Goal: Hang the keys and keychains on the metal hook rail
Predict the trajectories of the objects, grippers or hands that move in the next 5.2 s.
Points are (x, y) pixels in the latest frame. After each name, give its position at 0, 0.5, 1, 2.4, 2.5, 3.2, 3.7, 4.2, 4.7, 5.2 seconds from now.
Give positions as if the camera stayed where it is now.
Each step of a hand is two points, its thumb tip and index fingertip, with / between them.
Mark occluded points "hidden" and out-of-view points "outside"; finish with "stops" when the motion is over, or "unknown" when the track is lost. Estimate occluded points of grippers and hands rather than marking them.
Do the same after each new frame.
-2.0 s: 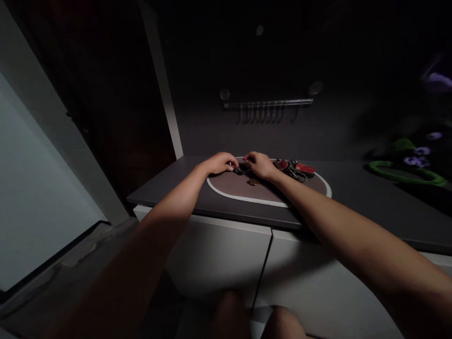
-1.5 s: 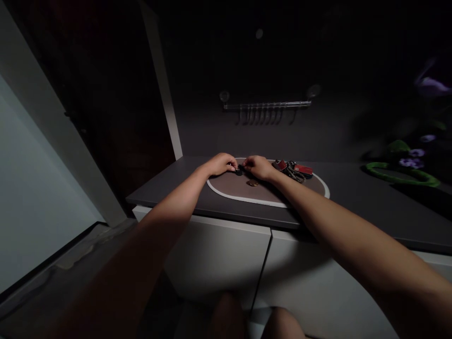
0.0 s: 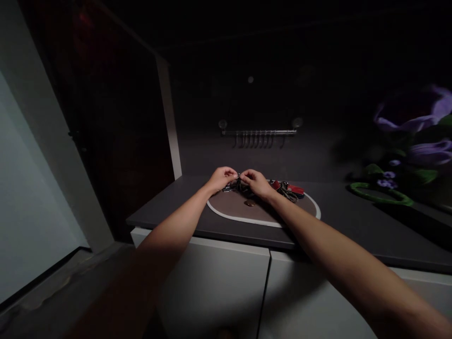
black-headed key on a ring: (239, 180) (243, 163) (238, 148) stops
dark keys on a silver ring: hidden hidden hidden hidden hidden (230, 188) (231, 187) (233, 182) (233, 176) (233, 177)
left hand: (238, 176)/(237, 176) (228, 172)/(230, 174) (226, 171)/(228, 173) (225, 176)/(228, 176) (226, 178)/(229, 178) (224, 186)/(229, 187) (228, 184)/(229, 185) (232, 180)/(232, 179) (232, 174)/(231, 173) (233, 173)/(231, 172)
right hand: (240, 176)/(241, 178) (245, 158)/(246, 160) (239, 141)/(239, 145) (240, 164)/(239, 163) (240, 171)/(238, 170) (237, 186)/(235, 187) (236, 187)/(234, 186) (236, 187)/(234, 184) (236, 176)/(233, 175) (234, 175)/(235, 175)

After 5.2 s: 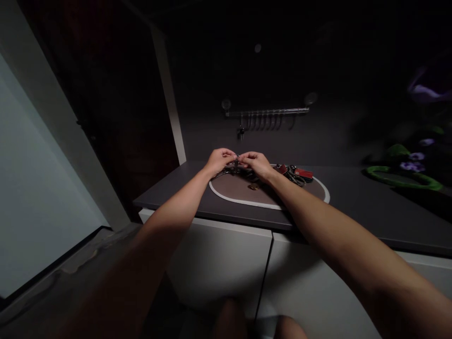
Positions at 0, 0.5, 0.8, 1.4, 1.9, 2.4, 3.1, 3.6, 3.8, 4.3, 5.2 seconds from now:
dark keys on a silver ring: (237, 161) (240, 162) (243, 161) (248, 132) (247, 130) (247, 132) stops
left hand: (237, 157)/(235, 156) (238, 157)/(239, 157) (234, 158)/(237, 161) (238, 160)/(234, 167) (237, 161)/(233, 166) (235, 160)/(232, 165) (234, 158)/(231, 163) (236, 166)/(238, 167) (239, 168)/(242, 169) (244, 172)/(248, 172) (243, 169)/(244, 170)
right hand: (239, 159)/(239, 159) (241, 159)/(243, 159) (243, 156)/(247, 157) (251, 128)/(250, 129) (250, 123)/(250, 124) (249, 129)/(249, 128) (249, 139)/(252, 135) (249, 161)/(248, 158) (252, 170)/(249, 169) stops

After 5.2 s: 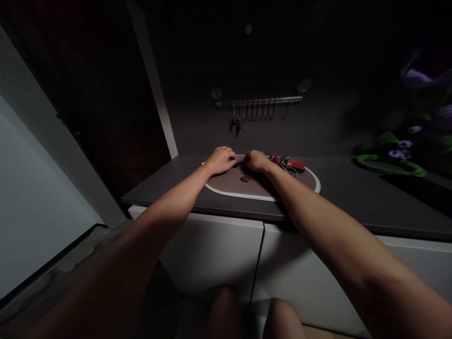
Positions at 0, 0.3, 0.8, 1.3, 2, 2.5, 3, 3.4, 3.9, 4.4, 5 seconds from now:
small black key bunch: (237, 162) (236, 160) (233, 158) (231, 157) (237, 153) (246, 141) (246, 119) (245, 120) stops
left hand: (236, 161)/(237, 162) (233, 157)/(235, 157) (229, 152)/(232, 152) (229, 150)/(231, 150) (232, 147)/(233, 151) (232, 152)/(232, 159) (232, 151)/(231, 157) (232, 151)/(231, 157) (231, 150)/(230, 156) (226, 149)/(228, 152) (221, 156)/(223, 156)
right hand: (246, 164)/(242, 163) (245, 165)/(241, 164) (236, 157)/(234, 155) (233, 154)/(232, 153) (237, 148)/(242, 149) (247, 137)/(249, 138) (250, 113)/(248, 114) (249, 114)/(249, 115) (251, 120)/(249, 120) (247, 135)/(245, 134) (239, 161)/(236, 160)

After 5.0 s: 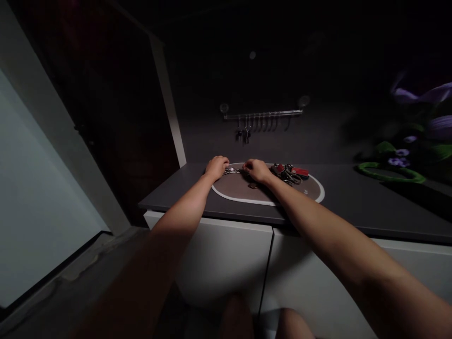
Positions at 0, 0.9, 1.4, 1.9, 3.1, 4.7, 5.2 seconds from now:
keychain with pink loop: (230, 170) (229, 170) (231, 167) (233, 161) (241, 160) (256, 135) (255, 137)
left hand: (228, 164)/(230, 165) (227, 170)/(227, 171) (228, 163)/(230, 165) (231, 158)/(232, 159) (238, 158)/(237, 158) (243, 156)/(240, 162) (243, 158)/(241, 162)
right hand: (245, 169)/(243, 169) (243, 171)/(240, 170) (242, 169)/(241, 169) (239, 165)/(237, 164) (244, 150)/(243, 153) (258, 129)/(258, 130) unknown

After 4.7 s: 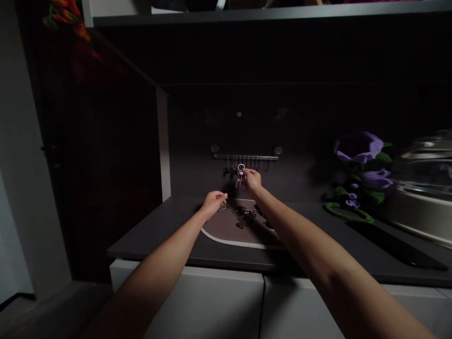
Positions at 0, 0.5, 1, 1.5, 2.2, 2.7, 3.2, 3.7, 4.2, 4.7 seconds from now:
small silver keys on a ring: (222, 207) (222, 207) (222, 207) (222, 207) (222, 207) (222, 207) (224, 209) (229, 208) (233, 206) (234, 200)
left hand: (230, 194)/(227, 198) (230, 195)/(228, 199) (227, 194)/(226, 198) (225, 195)/(224, 198) (226, 200)/(227, 200) (219, 207)/(226, 208) (221, 208)/(224, 210) (230, 205)/(231, 206) (231, 197)/(233, 198) (234, 193)/(231, 193)

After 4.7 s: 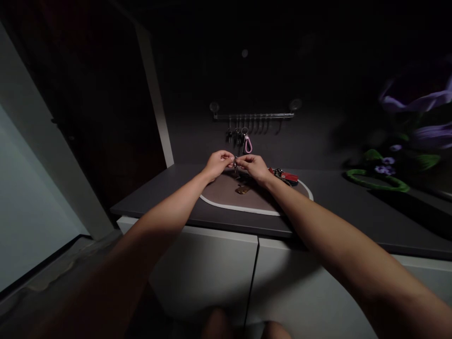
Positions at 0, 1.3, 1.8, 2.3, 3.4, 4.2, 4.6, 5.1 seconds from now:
small silver keys on a ring: (235, 165) (258, 145) (254, 134) hidden (252, 139) stops
left hand: (236, 158)/(233, 158) (240, 165)/(240, 169) (238, 165)/(238, 170) (238, 164)/(238, 169) (239, 166)/(240, 170) (239, 169)/(241, 171) (239, 169)/(243, 168) (247, 174)/(249, 173)
right hand: (236, 161)/(235, 161) (255, 137)/(255, 141) (255, 126)/(253, 127) unknown

